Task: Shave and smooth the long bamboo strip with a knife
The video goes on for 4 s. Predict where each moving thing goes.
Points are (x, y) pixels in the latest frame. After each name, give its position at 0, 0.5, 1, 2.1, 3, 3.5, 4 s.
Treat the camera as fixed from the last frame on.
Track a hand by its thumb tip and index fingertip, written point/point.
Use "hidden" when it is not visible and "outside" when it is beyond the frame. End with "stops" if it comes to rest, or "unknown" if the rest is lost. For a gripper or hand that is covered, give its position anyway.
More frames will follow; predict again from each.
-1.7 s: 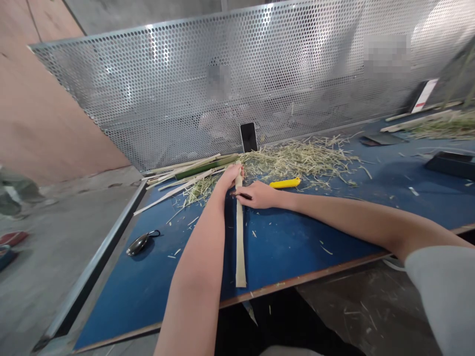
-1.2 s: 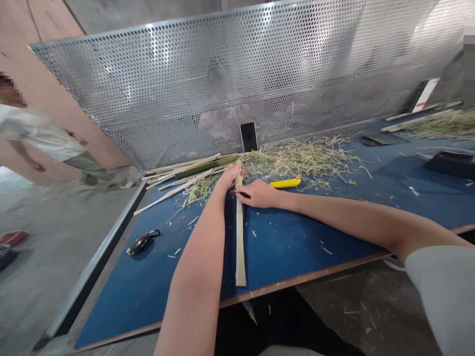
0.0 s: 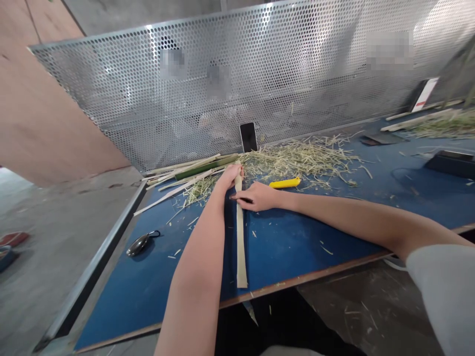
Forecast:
right hand: (238, 200)/(234, 199) (238, 198)/(237, 199) (238, 195)/(236, 195) (238, 200)/(234, 200) (239, 195)/(235, 193) (239, 198)/(235, 197) (239, 193)/(237, 191)

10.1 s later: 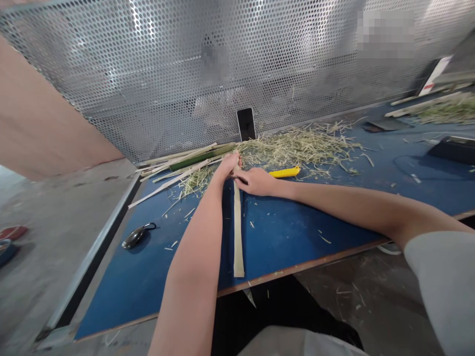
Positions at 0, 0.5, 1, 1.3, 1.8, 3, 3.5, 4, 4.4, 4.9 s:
small dark scraping blade: (241, 179) (242, 183) (241, 189) (242, 184) (242, 189) (242, 187) (242, 184) (242, 185) (243, 191) (241, 182)
right hand: (237, 183)/(235, 182) (237, 186)/(235, 187) (237, 191)/(233, 191) (237, 188)/(234, 189) (237, 190)/(234, 190) (237, 190)/(236, 191) (237, 187)/(236, 187) (238, 188)/(235, 188) (238, 193)/(237, 194) (238, 185)/(236, 185)

